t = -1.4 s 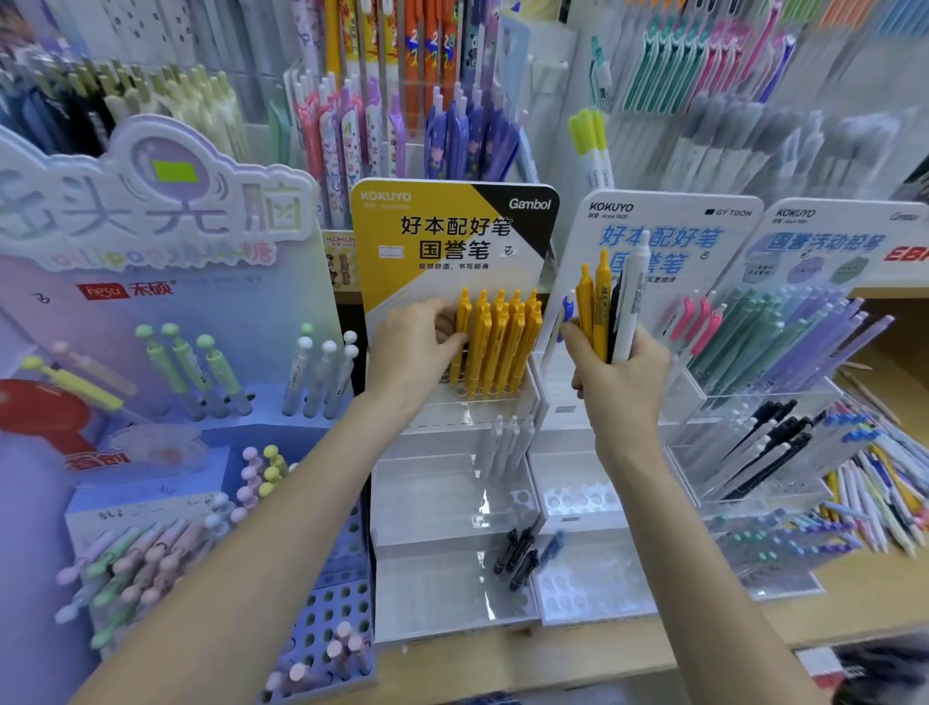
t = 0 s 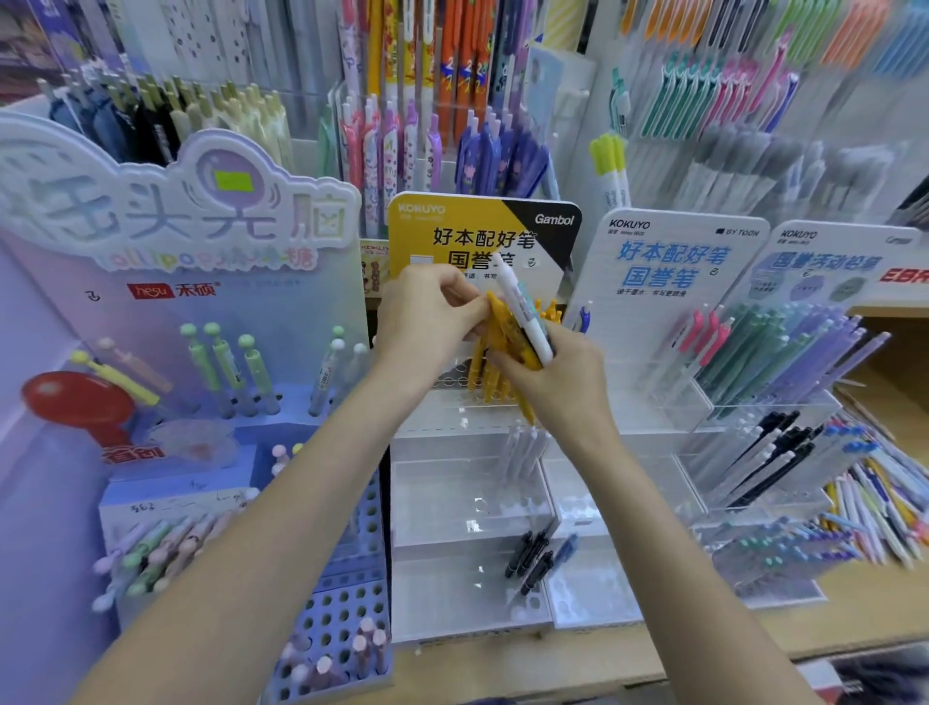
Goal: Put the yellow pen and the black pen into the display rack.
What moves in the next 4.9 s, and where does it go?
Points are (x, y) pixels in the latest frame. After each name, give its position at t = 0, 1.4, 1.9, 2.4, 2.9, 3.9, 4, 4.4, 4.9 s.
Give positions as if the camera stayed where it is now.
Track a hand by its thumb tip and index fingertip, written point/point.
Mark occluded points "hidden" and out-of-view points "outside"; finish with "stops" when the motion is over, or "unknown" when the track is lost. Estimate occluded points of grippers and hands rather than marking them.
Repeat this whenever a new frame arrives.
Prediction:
yellow pen: (517, 358) (513, 392) (473, 357) (467, 324) (465, 347) (470, 336) stops
black pen: hidden (513, 418) (511, 331) (508, 286) (474, 314) (571, 403) (557, 401) (512, 466) (546, 550)
white pen: (524, 313) (508, 339) (521, 296) (505, 245) (454, 291) (607, 327) (606, 338) (633, 377) (580, 501)
green pen: hidden hidden hidden hidden hidden (596, 317) (596, 324) (612, 420) (575, 515)
left hand: (488, 298)/(487, 307) (483, 344)/(486, 335) (470, 301)/(457, 301) (437, 356)/(448, 347) (457, 353)/(459, 346) (460, 352)/(457, 351) (500, 386)/(503, 382) (495, 488)/(508, 481) (463, 512)/(486, 480)
right hand: (484, 350)/(507, 346) (474, 360)/(489, 390) (472, 344)/(484, 337) (482, 296)/(492, 299) (465, 316)/(472, 297) (576, 323)/(564, 325) (572, 329)/(559, 327) (595, 397)/(580, 401) (562, 538)/(581, 554)

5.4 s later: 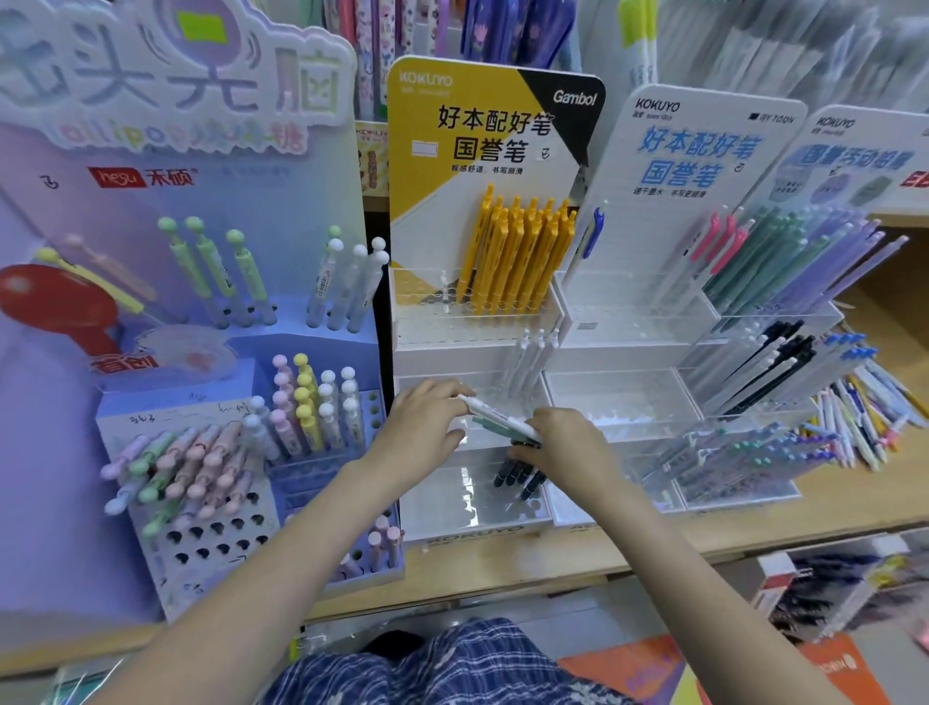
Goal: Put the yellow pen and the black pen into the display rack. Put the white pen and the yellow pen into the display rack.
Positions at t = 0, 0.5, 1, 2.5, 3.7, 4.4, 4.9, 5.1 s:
white pen: (502, 420) (535, 383) (551, 307) (592, 316) (524, 360) (506, 363) hidden hidden
green pen: (501, 429) (544, 408) (484, 406) (578, 362) (578, 362) (578, 362) (578, 362) hidden
left hand: (463, 423)/(479, 402) (513, 381)/(519, 368) (516, 352)/(516, 325) (509, 400)/(536, 394) (445, 409)/(463, 386) (479, 376)/(491, 362) (885, 443)/(883, 439) (880, 437)/(877, 427)
right hand: (511, 441)/(528, 442) (517, 403)/(501, 424) (509, 339)/(523, 353) (583, 337)/(585, 337) (509, 354)/(510, 371) (593, 376)/(600, 379) (880, 491)/(878, 483) (878, 487)/(907, 457)

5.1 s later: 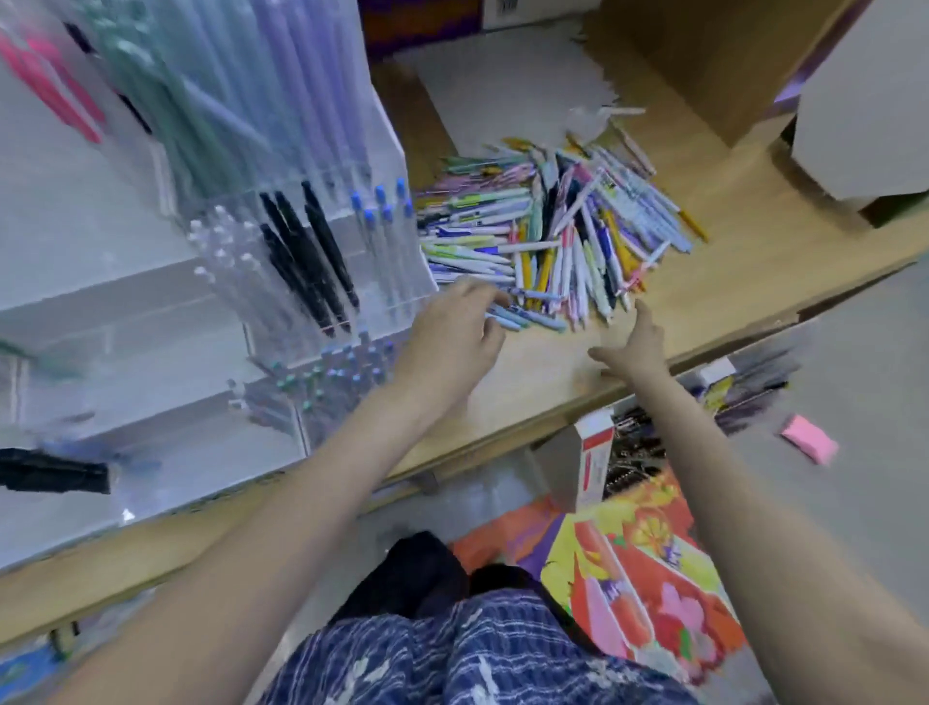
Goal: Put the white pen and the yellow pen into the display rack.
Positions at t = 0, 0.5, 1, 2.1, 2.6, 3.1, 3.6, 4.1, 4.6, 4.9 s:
white pen with pink clip: hidden (653, 274) (653, 274) (653, 274) (660, 280) (648, 277) (655, 261) (606, 204) (528, 207) (202, 367)
yellow pen: hidden (624, 246) (624, 246) (624, 246) (624, 246) (616, 237) (616, 224) (613, 239) (542, 240) (273, 393)
yellow pen: hidden hidden (636, 249) (636, 249) (636, 249) (629, 250) (622, 252) (614, 254) (536, 228) (237, 408)
yellow pen: (687, 219) (687, 219) (687, 219) (714, 217) (693, 221) (678, 223) (727, 238) (718, 193) (640, 194) (386, 301)
bunch of pale blue pens: hidden hidden (671, 205) (671, 205) (671, 205) (678, 219) (721, 226) (713, 192) (646, 122) (328, 278)
left hand: (490, 315)/(503, 297) (532, 321)/(507, 297) (570, 243)/(543, 216) (629, 257)/(599, 236) (639, 316)/(644, 279) (615, 314)/(620, 291) (614, 260)/(619, 225) (617, 231)/(621, 225) (546, 218)/(564, 229) (259, 374)/(299, 386)
right hand: (589, 350)/(632, 303) (556, 317)/(579, 281) (640, 156)/(631, 150) (730, 200)/(720, 185) (684, 227)/(704, 210) (680, 262)/(688, 243) (712, 256)/(718, 263) (691, 217)/(698, 224) (589, 173)/(597, 172) (298, 317)/(323, 332)

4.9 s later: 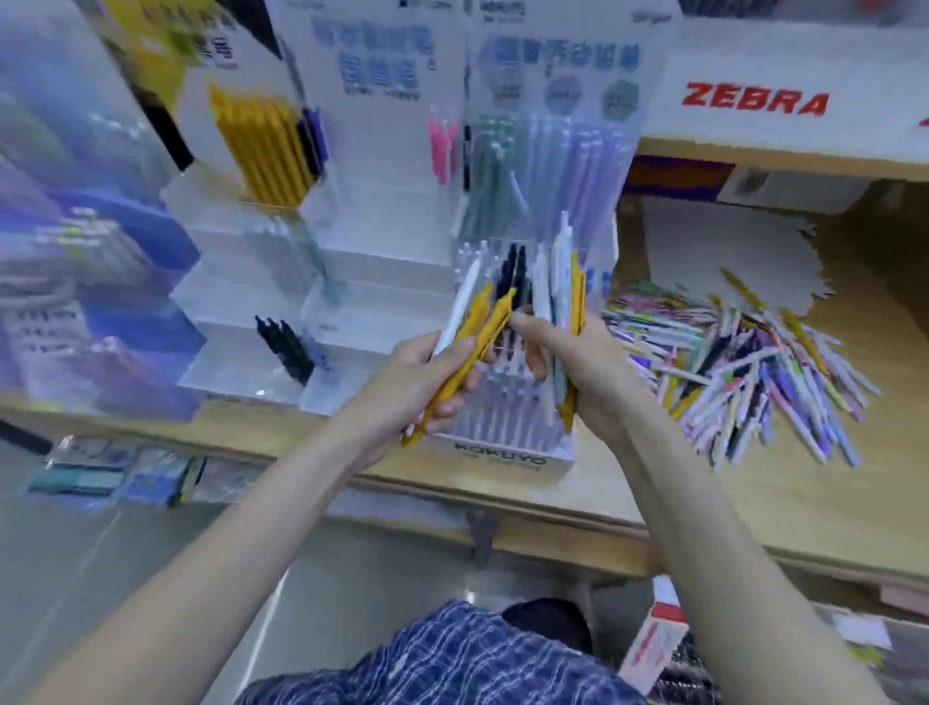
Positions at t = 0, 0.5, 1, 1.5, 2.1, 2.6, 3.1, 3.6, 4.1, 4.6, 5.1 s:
white pen with pink clip: (456, 315) (219, 249) (140, 148) (160, 152) (153, 149) (101, 112) (169, 177) (162, 167) (69, 86) (80, 56) (72, 20)
yellow pen: (472, 356) (245, 283) (191, 114) (191, 125) (223, 154) (228, 139) stops
yellow pen: (457, 349) (220, 274) (151, 148) (157, 157) (151, 161) (141, 121) (174, 109) (213, 155) hidden hidden hidden
yellow pen: (573, 334) (316, 222) (194, 7) (148, 34) (166, 57) (144, 39) (150, 25) (176, 56) (153, 105) (129, 119) (97, 114)
bunch of pale blue pens: (555, 298) (273, 209) outside (128, 27) (151, 59) (114, 36) (124, 17) (152, 59) (95, 94) (125, 131) (42, 34)
left hand: (476, 338)/(494, 357) (236, 270)/(247, 287) (147, 165)/(163, 180) (154, 163)/(156, 188) (147, 160)/(144, 186) (111, 134)/(112, 148) (146, 178)/(163, 193) (142, 168)/(160, 189) (85, 103)/(83, 112) (87, 89)/(75, 84) (85, 50)/(73, 65)
right hand: (512, 319)/(524, 334) (265, 234)/(285, 253) (171, 40)/(193, 43) (167, 63)/(187, 65) (195, 88)/(216, 87) (147, 85)/(173, 95) (160, 59)/(180, 53) (199, 88)/(213, 92) (154, 150)/(153, 149) (172, 149)/(188, 137) (95, 99)/(99, 97)

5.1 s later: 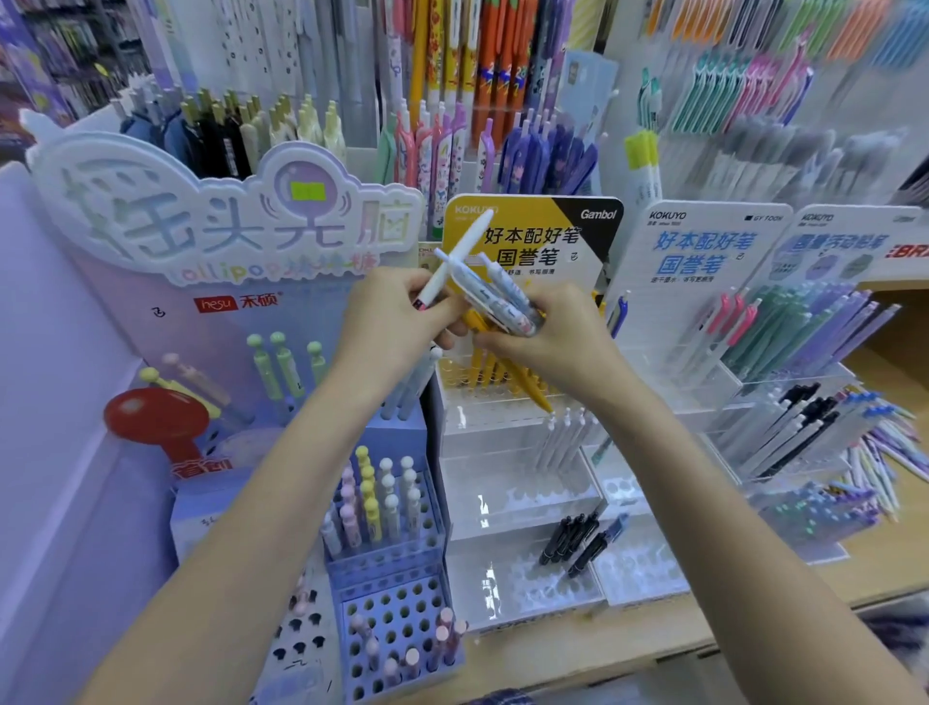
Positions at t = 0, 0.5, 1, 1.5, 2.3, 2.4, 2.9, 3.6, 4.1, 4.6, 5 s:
white pen with pink clip: (453, 260) (460, 401) (458, 401) (460, 399) (459, 400) (460, 399) (462, 393) (568, 403) (665, 354) (739, 317) (711, 320)
yellow pen: (508, 360) (477, 323) (473, 339) stops
bunch of pale blue pens: (491, 294) (496, 272) (476, 283) (460, 279) (463, 274) (465, 271) (512, 299) (598, 383) (833, 290) (714, 303) (702, 310)
left hand: (468, 290)/(468, 310) (459, 409)/(463, 410) (457, 405)/(469, 392) (456, 406)/(460, 402) (457, 406)/(458, 404) (457, 405)/(459, 402) (464, 400)/(452, 426) (572, 377)/(583, 376) (650, 374)/(648, 365) (642, 375)/(639, 375) (641, 378)/(643, 372)
right hand: (470, 338)/(493, 338) (499, 302)/(508, 310) (488, 312)/(496, 316) (463, 291)/(463, 275) (460, 298)/(456, 271) (466, 295)/(466, 279) (494, 329)/(500, 326) (572, 418)/(582, 415) (789, 301)/(806, 331) (711, 316)/(715, 325) (703, 321)/(712, 336)

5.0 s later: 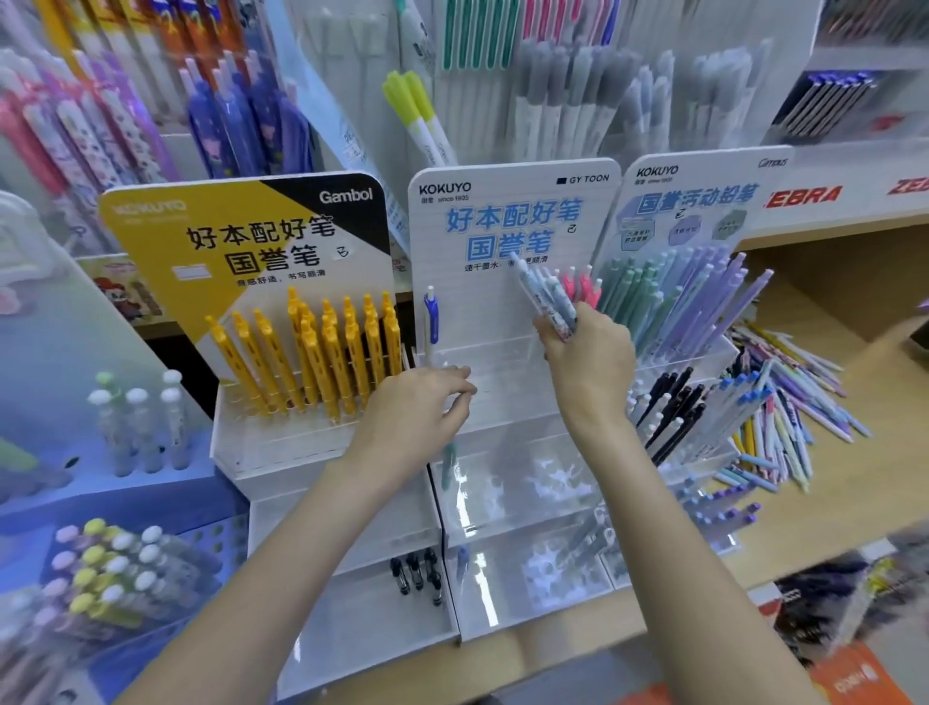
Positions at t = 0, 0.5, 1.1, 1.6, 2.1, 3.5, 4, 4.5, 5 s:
bunch of pale blue pens: (546, 297) (513, 381) (681, 479) (633, 547) (588, 541) (623, 563) (592, 537) (602, 536) hidden
slim white pen: hidden (490, 373) (460, 489) (499, 471) (496, 476) (491, 479) (491, 479) (465, 542) (490, 544)
left hand: (469, 389)/(480, 378) (495, 360)/(496, 351) (495, 403)/(524, 396) (483, 486)/(528, 472) (494, 497)/(527, 479) (493, 504)/(523, 478) (494, 505)/(522, 478) (481, 491)/(517, 432) (474, 476)/(489, 465)
right hand: (545, 310)/(561, 326) (484, 395)/(496, 413) (658, 441)/(630, 470) (619, 553)/(623, 584) (589, 550)/(594, 548) (612, 567)/(607, 588) (595, 557)/(589, 575) (565, 545)/(571, 545) (482, 562)/(487, 545)

